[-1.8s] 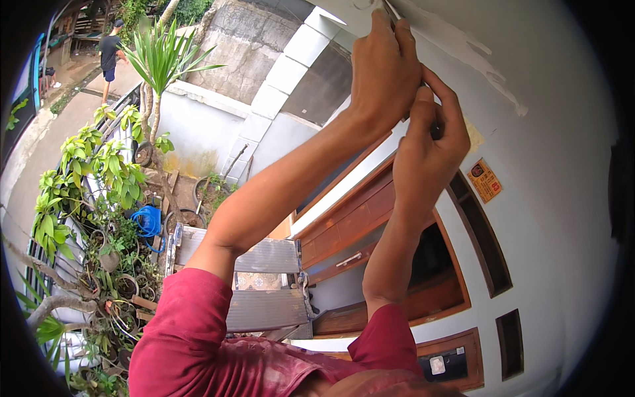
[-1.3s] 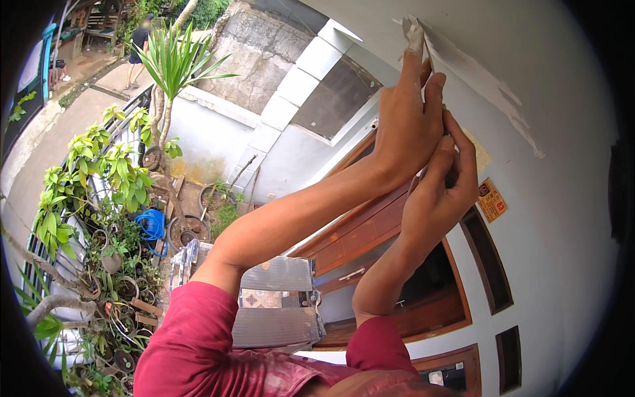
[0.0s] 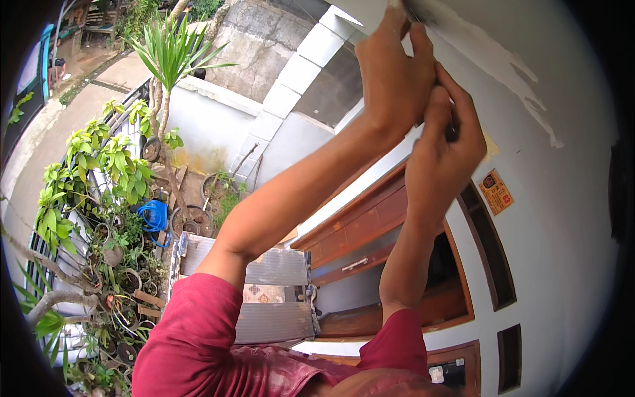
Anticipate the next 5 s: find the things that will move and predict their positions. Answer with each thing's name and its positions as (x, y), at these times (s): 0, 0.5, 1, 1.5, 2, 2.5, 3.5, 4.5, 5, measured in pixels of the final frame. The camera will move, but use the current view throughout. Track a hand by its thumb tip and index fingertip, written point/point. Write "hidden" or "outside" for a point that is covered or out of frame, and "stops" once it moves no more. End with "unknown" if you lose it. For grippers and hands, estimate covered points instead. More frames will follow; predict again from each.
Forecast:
metal paint scraper with dark handle: (433, 65) (410, 77) (446, 115) (502, 173) (519, 161) (494, 113) (457, 69) (406, 52) (521, 195)
left hand: (413, 21)/(401, 11) (406, 56)/(383, 9) (450, 74)/(423, 13) (502, 156)/(494, 65) (515, 159)/(501, 65) (489, 101)/(447, 20) (457, 69)/(420, 4) (412, 46)/outside (512, 177)/(519, 72)
right hand: (442, 91)/(433, 70) (421, 109)/(417, 83) (426, 156)/(459, 105) (478, 219)/(508, 180) (496, 214)/(525, 178) (475, 166)/(497, 125) (455, 138)/(478, 98) (405, 109)/(422, 65) (492, 237)/(524, 199)

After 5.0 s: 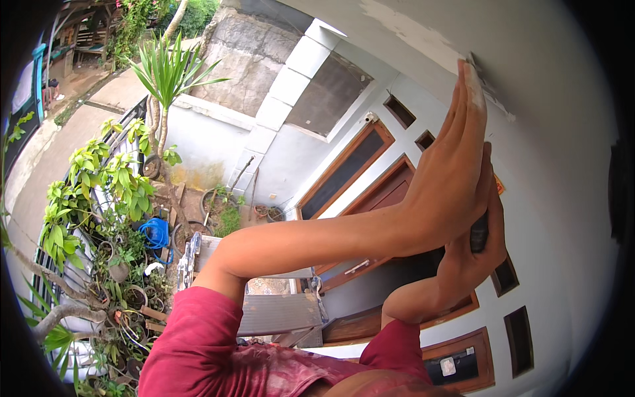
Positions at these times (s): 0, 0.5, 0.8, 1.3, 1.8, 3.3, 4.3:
metal paint scraper with dark handle: (483, 164) (487, 147) (487, 140) (455, 111) (440, 99) (408, 64) (404, 70)
left hand: (475, 152)/(464, 67) (487, 129)/(459, 55) (477, 123)/(452, 43) (454, 102)/(418, 31) (436, 79)/(393, 17) (407, 51)/(401, 38) (398, 56)/(364, 3)
right hand: (466, 204)/(488, 168) (471, 188)/(493, 156) (471, 180)/(491, 148) (443, 152)/(462, 123) (430, 142)/(449, 110) (400, 117)/(418, 76) (392, 111)/(409, 77)

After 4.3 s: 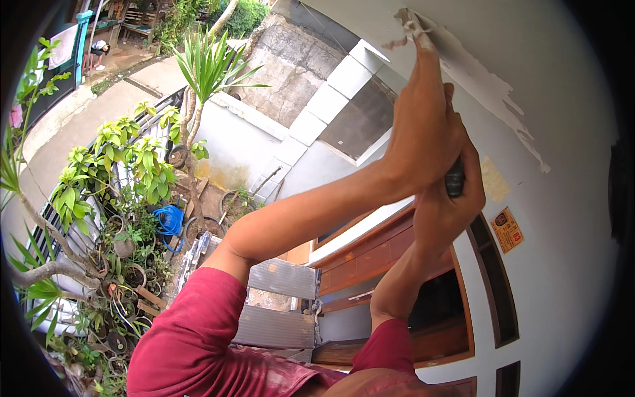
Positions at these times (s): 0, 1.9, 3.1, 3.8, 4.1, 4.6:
metal paint scraper with dark handle: (446, 104) (517, 179) (515, 189) (502, 176) (497, 181) (451, 109)
left hand: (442, 89)/(414, 28) (508, 160)/(484, 71) (517, 170)/(508, 99) (504, 153)/(500, 94) (497, 151)/(488, 79) (450, 89)/(433, 42)
right hand: (428, 146)/(450, 112) (493, 223)/(520, 187) (488, 227)/(517, 201) (475, 221)/(505, 195) (461, 216)/(492, 191) (432, 156)/(456, 125)

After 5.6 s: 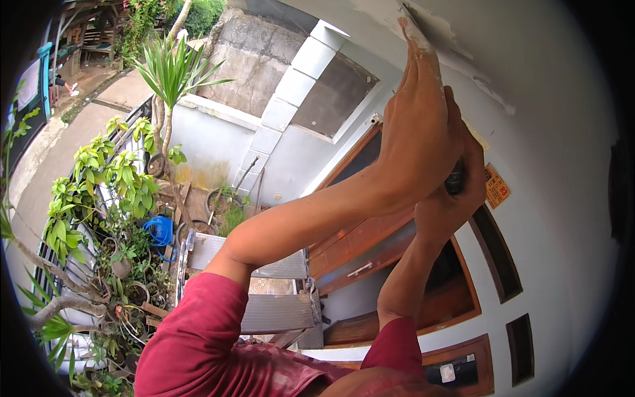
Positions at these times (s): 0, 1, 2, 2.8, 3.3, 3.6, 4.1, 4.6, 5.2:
metal paint scraper with dark handle: (446, 101) (413, 69) (366, 111) (394, 151) (442, 165) (436, 181) (416, 153) (414, 148) (467, 189)
left hand: (448, 101)/(417, 32) (412, 60)/(380, 8) (368, 110)/(357, 46) (393, 142)/(401, 77) (440, 168)/(449, 89) (429, 181)/(439, 99) (427, 151)/(431, 78) (426, 142)/(422, 71) (449, 200)/(444, 101)
right hand: (432, 151)/(453, 125) (401, 125)/(422, 93) (352, 156)/(378, 126) (379, 186)/(396, 159) (406, 202)/(443, 176) (396, 218)/(438, 191) (385, 188)/(420, 164) (386, 182)/(421, 158) (454, 240)/(479, 201)

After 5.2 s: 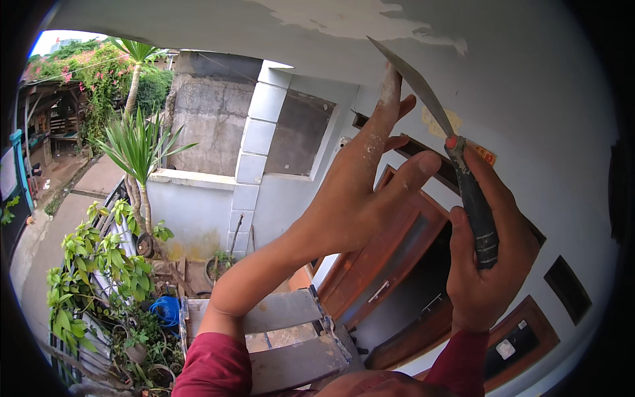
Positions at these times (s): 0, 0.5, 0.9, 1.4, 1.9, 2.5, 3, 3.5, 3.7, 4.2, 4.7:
metal paint scraper with dark handle: (453, 147) (510, 127) (527, 135) (528, 146) (502, 123) (441, 91) (457, 105) (486, 114) (480, 120) (455, 103) (461, 117)
left hand: (439, 166)/(389, 67) (508, 165)/(448, 44) (540, 168)/(466, 44) (526, 124)/(478, 54) (498, 87)/(476, 56) (434, 63)/(421, 54) (453, 85)/(436, 67) (463, 89)/(437, 65) (457, 87)/(451, 76) (450, 91)/(422, 60) (454, 111)/(414, 57)
right hand: (463, 210)/(471, 153) (519, 190)/(522, 139) (537, 205)/(532, 147) (540, 211)/(535, 154) (532, 185)/(522, 123) (467, 136)/(458, 86) (482, 152)/(472, 109) (489, 154)/(479, 107) (480, 167)/(481, 117) (473, 156)/(468, 109) (477, 145)/(462, 118)

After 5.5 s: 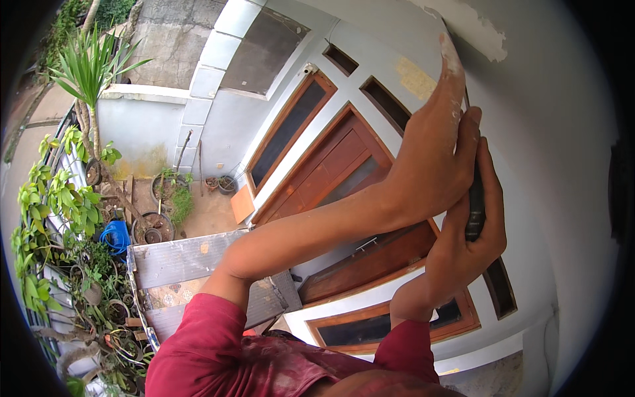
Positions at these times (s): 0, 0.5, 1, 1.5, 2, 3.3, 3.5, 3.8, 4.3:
metal paint scraper with dark handle: (469, 124) (447, 95) (420, 66) (386, 46) (399, 49) (384, 46) (359, 24) (345, 13) (357, 38)
left hand: (465, 100)/(455, 40) (448, 88)/(430, 37) (415, 49)/(415, 29) (382, 29)/(364, 3) (387, 37)/(381, 8) (378, 27)/(371, 10) (360, 20)/(351, 5) (346, 7)/outside (356, 25)/outside
right hand: (466, 180)/(480, 138) (450, 147)/(461, 110) (419, 110)/(431, 74) (382, 84)/(390, 52) (393, 90)/(402, 55) (377, 84)/(387, 49) (362, 67)/(369, 36) (352, 54)/(357, 26) (355, 73)/(364, 40)

